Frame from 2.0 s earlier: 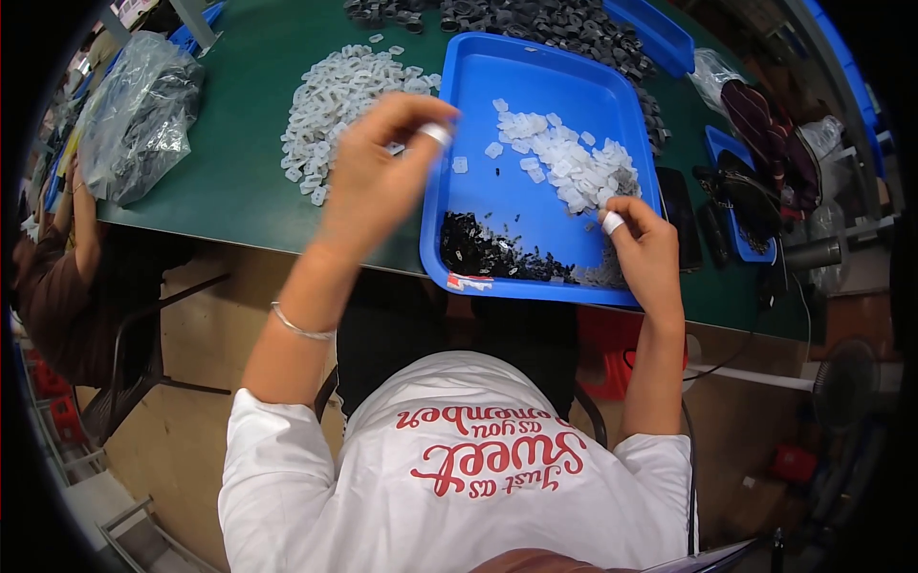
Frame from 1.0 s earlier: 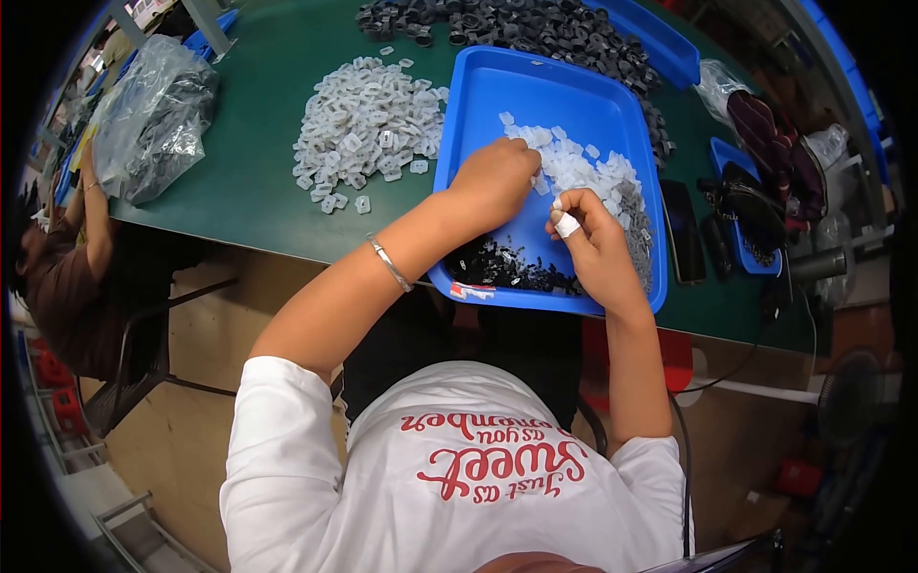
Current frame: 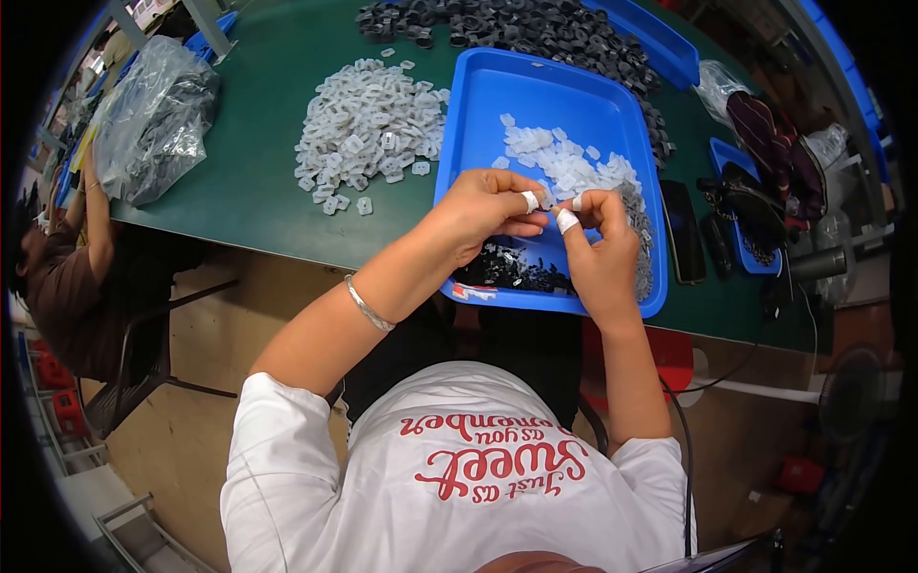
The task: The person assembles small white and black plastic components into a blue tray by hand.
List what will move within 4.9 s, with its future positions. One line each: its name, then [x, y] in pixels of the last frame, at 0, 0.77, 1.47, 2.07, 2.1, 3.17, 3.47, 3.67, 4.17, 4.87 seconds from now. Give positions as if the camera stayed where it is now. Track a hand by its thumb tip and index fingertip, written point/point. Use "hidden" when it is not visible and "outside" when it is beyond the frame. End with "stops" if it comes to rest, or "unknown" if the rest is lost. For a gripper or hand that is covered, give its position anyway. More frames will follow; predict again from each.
translucent white plastic piece: [546, 199] [553, 218] [543, 216] stops
left hand: [538, 198]/[542, 198] [548, 214]/[549, 213] [546, 214]/[549, 207] [536, 213]/[542, 203] [536, 212]/[542, 201] [534, 202]/[540, 188] [536, 203]/[541, 190] [534, 205]/[541, 191] [536, 210]/[543, 199] [544, 212]/[544, 199]
right hand: [565, 212]/[578, 207] [565, 215]/[576, 193] [608, 243]/[603, 233] [572, 223]/[571, 215] [570, 223]/[570, 214] [557, 211]/[554, 206] [559, 207]/[555, 197] [561, 209]/[558, 199] [560, 218]/[554, 210] [556, 216]/[554, 208]

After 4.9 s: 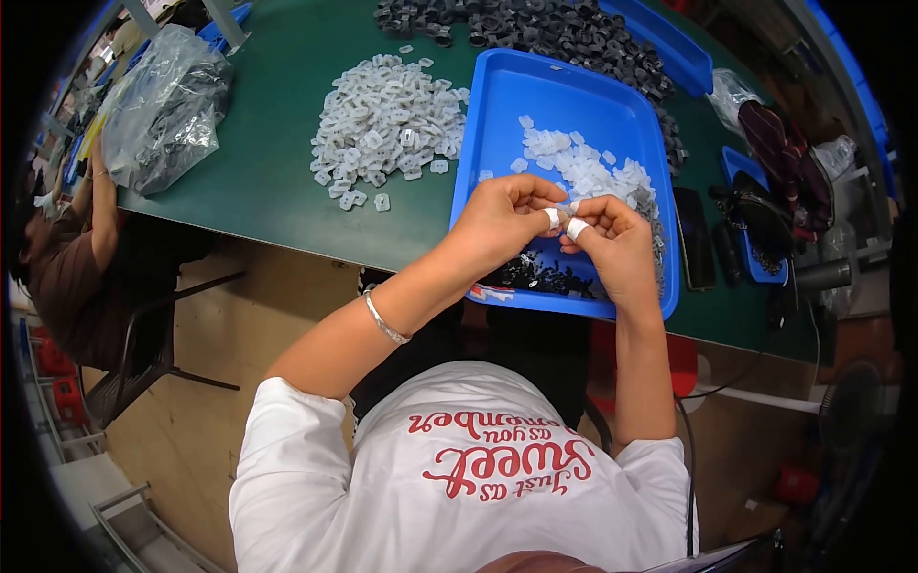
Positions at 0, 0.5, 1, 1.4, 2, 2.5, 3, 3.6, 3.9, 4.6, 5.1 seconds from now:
translucent white plastic piece: [486, 176] [486, 176] [516, 188] [541, 198] [548, 198] [556, 211] [550, 209] [554, 213] [559, 210] [552, 209] [565, 216]
tiny black plastic insert: hidden [517, 190] [537, 192] [554, 194] [554, 201] hidden hidden hidden hidden hidden hidden
left hand: [563, 214]/[563, 201] [359, 116]/[369, 97] [478, 175]/[486, 169] [536, 195]/[536, 184] [543, 205]/[545, 190] [547, 215]/[556, 189] [553, 215]/[553, 196] [559, 216]/[556, 202] [559, 215]/[562, 202] [556, 212]/[557, 200] [562, 218]/[569, 209]
right hand: [574, 219]/[572, 210] [551, 226]/[549, 212] [533, 197]/[530, 185] [565, 202]/[562, 188] [565, 206]/[564, 185] [562, 209]/[566, 185] [634, 214]/[629, 203] [603, 234]/[594, 226] [597, 245]/[589, 236] [598, 241]/[594, 233] [600, 255]/[597, 243]

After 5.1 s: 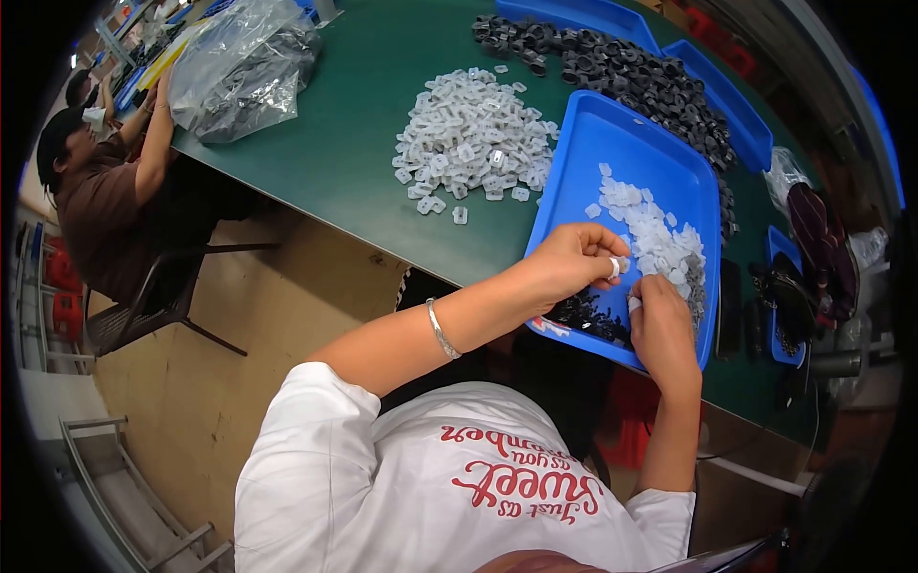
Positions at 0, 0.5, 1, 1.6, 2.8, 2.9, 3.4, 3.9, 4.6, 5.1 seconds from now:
left hand: [620, 266]/[626, 258] [606, 259]/[611, 246] [605, 258]/[610, 241] [607, 258]/[614, 238] [605, 260]/[612, 240] [608, 260]/[613, 241] [490, 138]/[499, 129] [623, 257]/[643, 251] [635, 249]/[642, 238] [630, 241]/[642, 233]
right hand: [644, 306]/[643, 295] [634, 266]/[632, 260] [621, 268]/[620, 266] [628, 264]/[626, 252] [626, 269]/[623, 259] [627, 268]/[624, 258] [681, 291]/[680, 282] [656, 290]/[656, 284] [676, 283]/[673, 275] [667, 264]/[664, 251]

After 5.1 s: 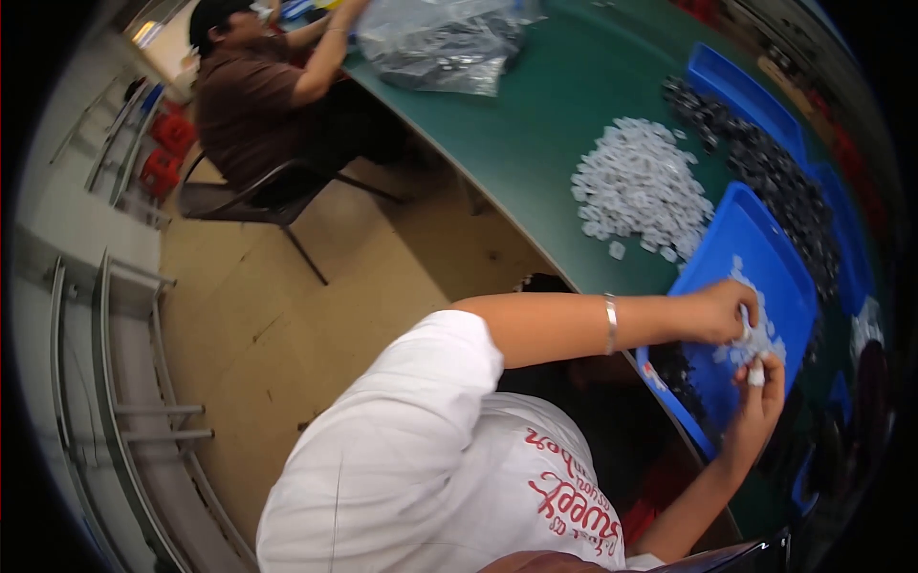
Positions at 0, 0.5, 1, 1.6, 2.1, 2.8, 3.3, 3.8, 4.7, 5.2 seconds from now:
left hand: [736, 332]/[747, 329] [731, 334]/[735, 335] [719, 348]/[731, 334] [721, 340]/[725, 335] [727, 340]/[728, 340] [736, 326]/[738, 308] [723, 327]/[726, 321] [718, 329]/[723, 324] stops
right hand: [756, 365]/[757, 352] [743, 352]/[742, 343] [735, 350]/[734, 343] [738, 349]/[734, 345] [739, 347]/[740, 345] [777, 363]/[775, 351] [735, 370]/[736, 366] [740, 364]/[741, 358] [729, 374]/[733, 371] [731, 362]/[733, 351]

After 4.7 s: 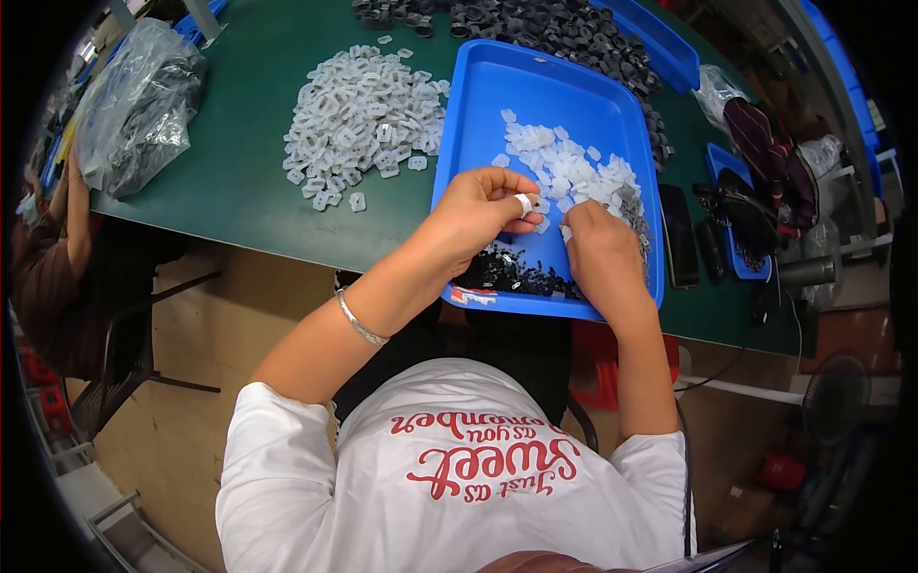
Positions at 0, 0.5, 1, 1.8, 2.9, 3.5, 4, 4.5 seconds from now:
left hand: [531, 200]/[535, 193] [528, 207]/[532, 190] [533, 215]/[538, 199] [533, 216]/[545, 207] [482, 157]/[485, 146] [533, 217]/[545, 204] [535, 217]/[544, 204] [540, 205]/[547, 198]
right hand: [577, 231]/[579, 226] [567, 222]/[563, 209] [556, 223]/[558, 204] [558, 220]/[554, 212] [607, 210]/[602, 196] [600, 237]/[598, 230] [564, 276]/[558, 263] [572, 245]/[569, 246]

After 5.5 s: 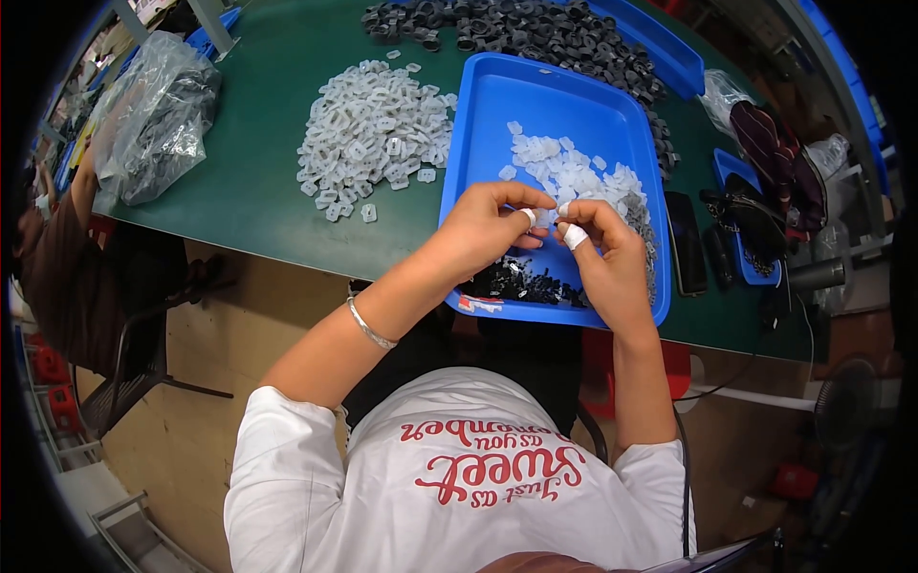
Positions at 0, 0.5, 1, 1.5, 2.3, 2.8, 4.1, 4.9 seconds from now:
left hand: [536, 219]/[549, 207] [535, 220]/[546, 197] [538, 219]/[543, 199] [550, 230]/[554, 213] [554, 230]/[557, 217] [539, 228]/[541, 213] [541, 217]/[548, 203] [542, 219]/[544, 204]
right hand: [568, 230]/[564, 213] [567, 225]/[575, 205] [573, 230]/[570, 211] [581, 231]/[583, 203] [597, 236]/[598, 227] [620, 253]/[619, 242] [598, 241]/[587, 223] [568, 228]/[563, 210]

